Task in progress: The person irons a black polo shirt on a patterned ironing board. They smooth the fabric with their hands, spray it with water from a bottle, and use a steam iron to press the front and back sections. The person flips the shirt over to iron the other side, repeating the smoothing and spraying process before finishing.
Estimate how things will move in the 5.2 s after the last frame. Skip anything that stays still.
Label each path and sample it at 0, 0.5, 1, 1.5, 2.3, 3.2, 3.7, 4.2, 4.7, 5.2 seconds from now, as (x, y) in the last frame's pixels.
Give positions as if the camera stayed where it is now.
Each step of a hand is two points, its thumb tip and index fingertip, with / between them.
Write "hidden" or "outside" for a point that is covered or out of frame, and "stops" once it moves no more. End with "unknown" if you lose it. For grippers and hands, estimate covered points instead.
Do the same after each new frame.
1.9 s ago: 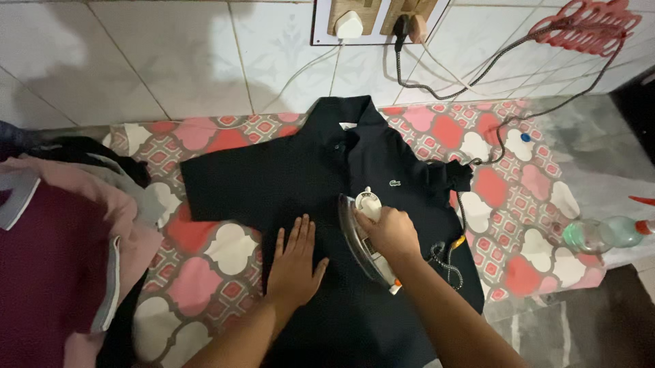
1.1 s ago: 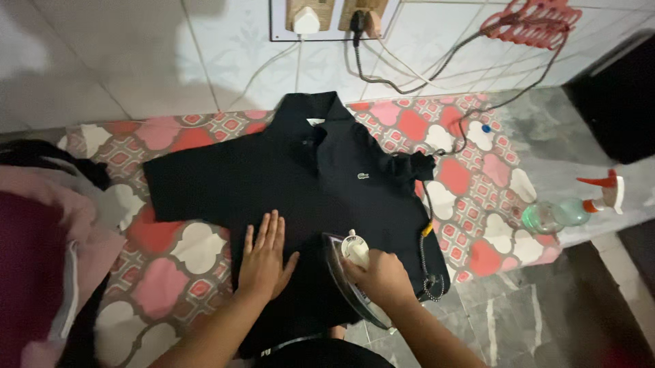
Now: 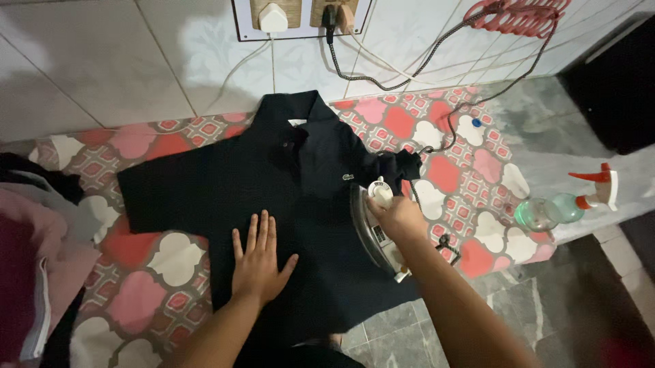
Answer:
black polo shirt: (302, 225) (304, 229) (303, 223) (306, 222) (306, 227) (298, 244) (297, 274) (301, 297) (298, 292) (299, 273)
white and silver steam iron: (381, 229) (399, 272) (419, 248) (445, 225) (454, 206) stops
left hand: (297, 254)/(270, 217) (297, 257)/(270, 220) (294, 258)/(268, 220) (295, 255)/(269, 216) (233, 271)/(194, 257) (188, 287)/(178, 282) (167, 353)/(174, 352) outside/(181, 366) (200, 321)/(189, 326) (222, 234)/(214, 216)
right hand: (368, 200)/(388, 211) (387, 253)/(406, 262) (414, 220)/(433, 231) (442, 194)/(464, 208) (408, 228)/(418, 222) (403, 243)/(408, 240) (410, 278)/(414, 267) (409, 292)/(420, 291) (390, 251)/(400, 248) (359, 213)/(364, 194)

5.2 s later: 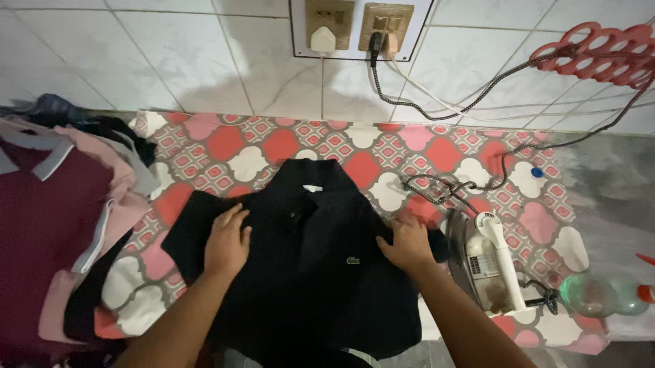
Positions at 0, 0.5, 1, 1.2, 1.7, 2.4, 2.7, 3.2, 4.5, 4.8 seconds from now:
black polo shirt: (307, 281) (304, 270) (293, 263) (297, 259) (295, 245) (292, 240) (288, 240) (292, 251) (303, 264) (301, 263)
left hand: (248, 227)/(245, 210) (236, 205)/(227, 195) (224, 199)/(216, 196) (223, 197)/(217, 196) (215, 190)/(211, 191) (229, 193)/(217, 184) (210, 199)/(209, 192) (192, 195)/(184, 195) (267, 213)/(260, 183) (275, 211)/(267, 183)
right hand: (380, 238)/(389, 220) (398, 207)/(406, 202) (362, 188)/(360, 183) (293, 177)/(302, 172) (288, 169)/(298, 158) (281, 163)/(294, 156) (251, 193)/(252, 170) (244, 216)/(250, 182) (261, 234)/(273, 203) (286, 246)/(294, 213)

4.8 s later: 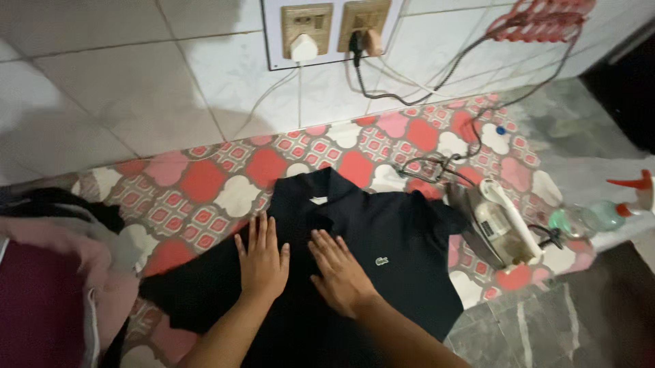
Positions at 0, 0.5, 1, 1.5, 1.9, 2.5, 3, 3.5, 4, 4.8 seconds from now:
black polo shirt: (338, 291) (337, 280) (336, 279) (336, 282) (334, 283) (330, 282) (329, 278) stops
green spray bottle with orange trigger: (592, 217) (592, 217) (592, 217) (592, 217) (592, 217) (592, 217) (592, 217) (592, 217) (592, 217) (623, 210)
left hand: (287, 244)/(269, 217) (352, 204)/(342, 189) (346, 172)/(330, 163) (349, 170)/(344, 155) (372, 194)/(363, 183) (392, 227)/(388, 198) (393, 239)/(388, 204) (451, 228)/(446, 195) (599, 238)/(590, 204) outside/(629, 198)
right hand: (312, 278)/(311, 241) (416, 224)/(419, 216) (407, 196)/(406, 189) (407, 198)/(406, 180) (394, 247)/(399, 212) (403, 264)/(407, 226) (402, 273)/(411, 233) (487, 257)/(515, 227) outside outside

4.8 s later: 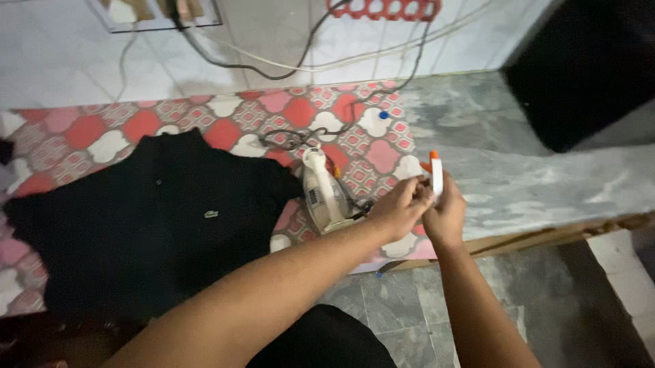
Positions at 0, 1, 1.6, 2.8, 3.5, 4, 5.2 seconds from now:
green spray bottle with orange trigger: (431, 194) (222, 321) (206, 345) (175, 325) (161, 327) (184, 325) (381, 247)
left hand: (431, 197)/(421, 178) (191, 275)/(237, 267) (167, 299)/(224, 299) (119, 287)/(171, 277) (98, 294)/(148, 277) (141, 287)/(184, 276) (380, 258)/(394, 229)
right hand: (425, 189)/(428, 165) (150, 281)/(166, 270) (147, 297)/(166, 302) (88, 280)/(115, 274) (61, 287)/(89, 283) (95, 284)/(120, 277) (381, 202)/(391, 191)

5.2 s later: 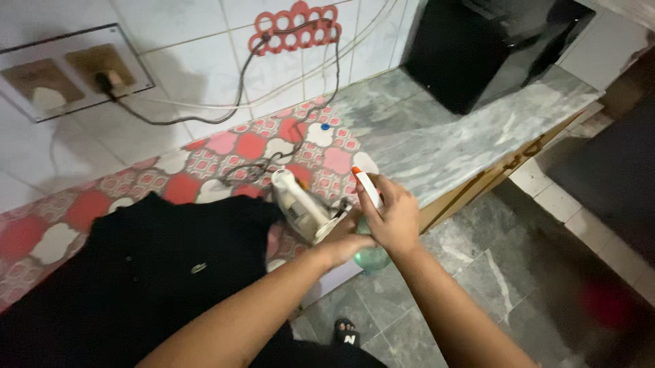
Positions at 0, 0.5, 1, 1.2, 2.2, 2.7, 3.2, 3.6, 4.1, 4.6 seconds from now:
black polo shirt: (148, 296) (148, 296) (148, 296) (148, 296) (148, 296) (161, 316) (162, 314) (161, 312) (156, 316) (158, 320)
white and silver steam iron: (303, 209) (303, 209) (303, 209) (303, 209) (303, 209) (303, 212) (301, 216) (296, 204) (261, 244) (242, 300)
green spray bottle with orange trigger: (369, 233) (384, 182) (375, 183) (376, 181) (390, 176) stops
left hand: (373, 240)/(374, 213) (402, 191)/(391, 168) (393, 193)/(377, 172) (389, 191)/(374, 170) (254, 224)/(245, 215) (196, 277)/(180, 254) (197, 279)/(180, 254) (197, 279)/(180, 253) (178, 301)/(160, 275) (178, 313)/(158, 288)
right hand: (359, 187)/(363, 176) (394, 153)/(401, 153) (385, 153)/(390, 150) (389, 152)/(395, 138) (298, 188)/(307, 174) (285, 184)/(304, 199) (286, 187)/(300, 206) (288, 172)/(300, 194) (248, 215)/(264, 231) (218, 275)/(244, 291)

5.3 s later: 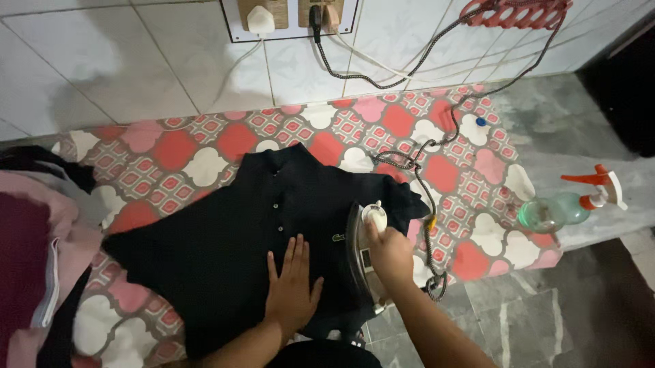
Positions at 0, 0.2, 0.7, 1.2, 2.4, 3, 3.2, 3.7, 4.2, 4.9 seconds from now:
black polo shirt: (285, 264) (278, 259) (274, 253) (274, 253) (279, 244) (287, 239) (290, 240) (293, 241) (289, 238) (287, 239)
white and silver steam iron: (370, 256) (367, 241) (368, 258) (365, 285) (360, 216) (359, 224) (361, 213) (360, 203) (353, 200) (335, 197)
left hand: (322, 278)/(304, 244) (319, 280)/(301, 244) (309, 254)/(307, 220) (310, 256)/(313, 215) (309, 245)/(310, 213) (323, 168)/(322, 144) (323, 165)/(318, 151) (319, 159)/(313, 151) stops
right hand: (367, 221)/(380, 242) (365, 206)/(375, 228) (367, 223)/(372, 253) (371, 251)/(374, 278) (357, 178)/(366, 202) (362, 188)/(370, 212) (363, 176)/(372, 201) (364, 166)/(364, 197) (356, 164)/(362, 192) (340, 161)/(335, 187)

